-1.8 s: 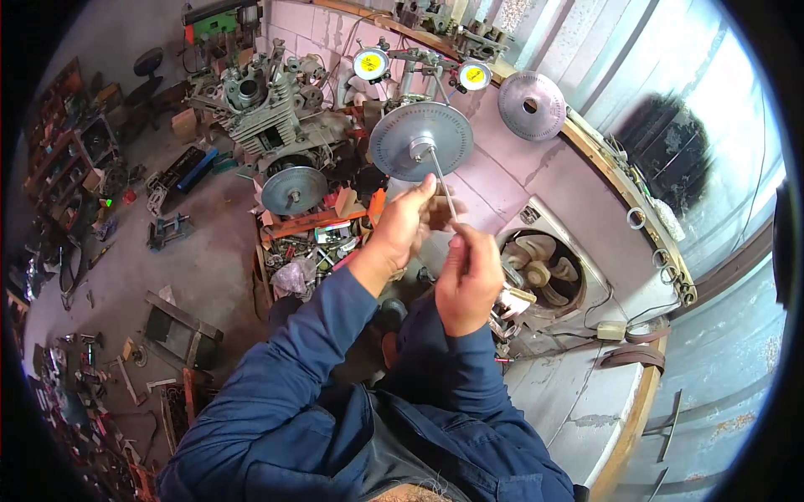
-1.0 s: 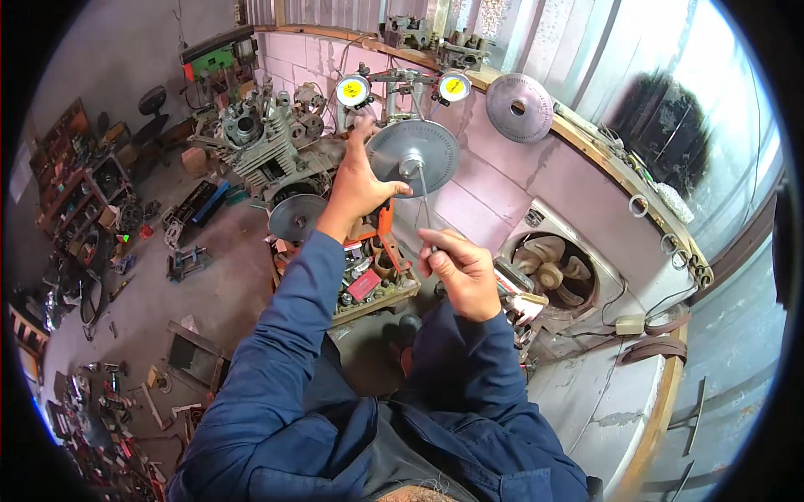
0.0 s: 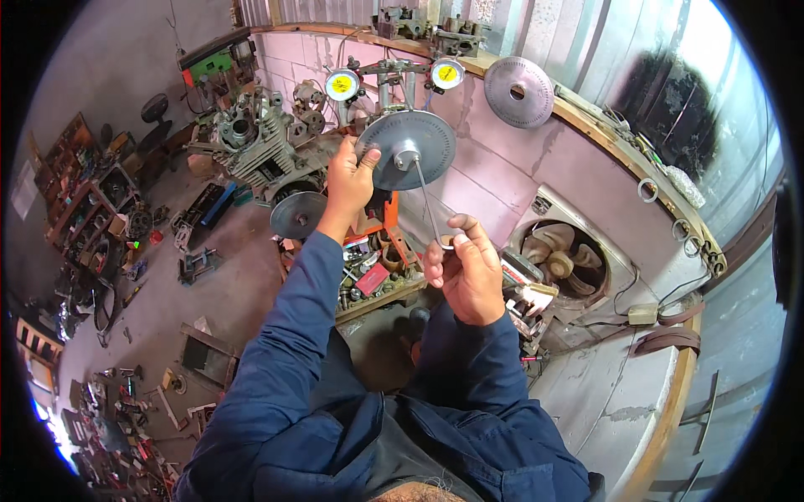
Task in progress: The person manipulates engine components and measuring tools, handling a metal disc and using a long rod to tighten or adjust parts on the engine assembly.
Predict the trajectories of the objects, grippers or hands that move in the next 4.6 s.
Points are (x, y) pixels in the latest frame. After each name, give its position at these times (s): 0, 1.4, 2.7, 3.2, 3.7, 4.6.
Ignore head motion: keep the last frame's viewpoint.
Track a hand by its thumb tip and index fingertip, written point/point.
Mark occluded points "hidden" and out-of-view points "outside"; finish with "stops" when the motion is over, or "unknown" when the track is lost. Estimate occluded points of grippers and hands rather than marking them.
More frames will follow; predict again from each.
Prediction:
L-shaped steel hex key: (428, 206) (411, 199) (404, 199) (408, 209) (408, 206) (412, 197)
graduated metal disc with hub: (406, 151) (409, 150) (398, 149) (401, 149) (402, 148) (385, 140)
left hand: (379, 149)/(372, 144) (382, 147)/(379, 144) (362, 135)/(352, 129) (355, 140)/(364, 143) (359, 140)/(366, 147) (339, 129)/(344, 135)
right hand: (457, 234)/(445, 221) (422, 235)/(410, 210) (412, 243)/(424, 256) (415, 247)/(405, 257) (404, 245)/(389, 268) (365, 238)/(389, 230)

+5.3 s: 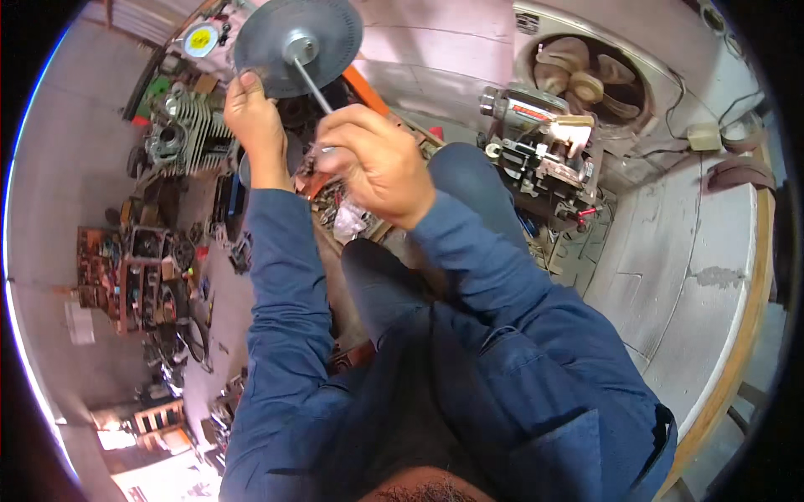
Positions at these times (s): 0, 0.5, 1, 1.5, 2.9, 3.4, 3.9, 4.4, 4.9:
L-shaped steel hex key: (318, 97) (331, 201) hidden hidden hidden hidden hidden hidden hidden
graduated metal disc with hub: (299, 44) (295, 46) (294, 46) (272, 55) (290, 48) stops
left hand: (248, 71)/(261, 70) (260, 61)/(232, 62) (278, 60)/(241, 60) (253, 74)/(229, 65) (223, 33)/(248, 22) (247, 1)/outside outside stops
right hand: (312, 160)/(321, 144) (329, 290)/(337, 259) (528, 263)/(531, 268) (503, 243)/(505, 236) unknown

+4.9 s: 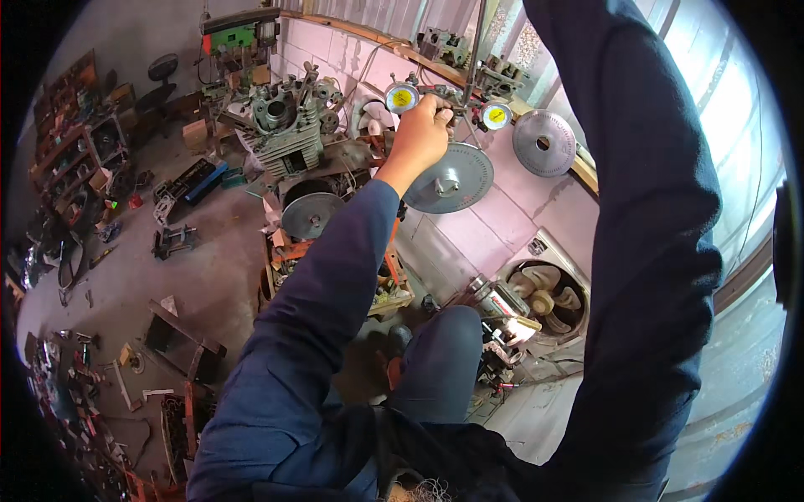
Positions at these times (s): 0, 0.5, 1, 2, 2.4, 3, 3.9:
long T-handle socket wrench: (479, 28) (482, 52) (476, 42) (509, 59) (563, 89) (486, 277) (414, 308)
left hand: (446, 111)/(446, 113) (447, 111)/(446, 112) (441, 109)/(443, 109) (461, 98)/(447, 103) (462, 98)/(447, 103) (448, 101)/(434, 111) (458, 103)/(442, 103)
right hand: outside outside outside outside outside (570, 241)/(553, 227) (472, 256)/(448, 253)

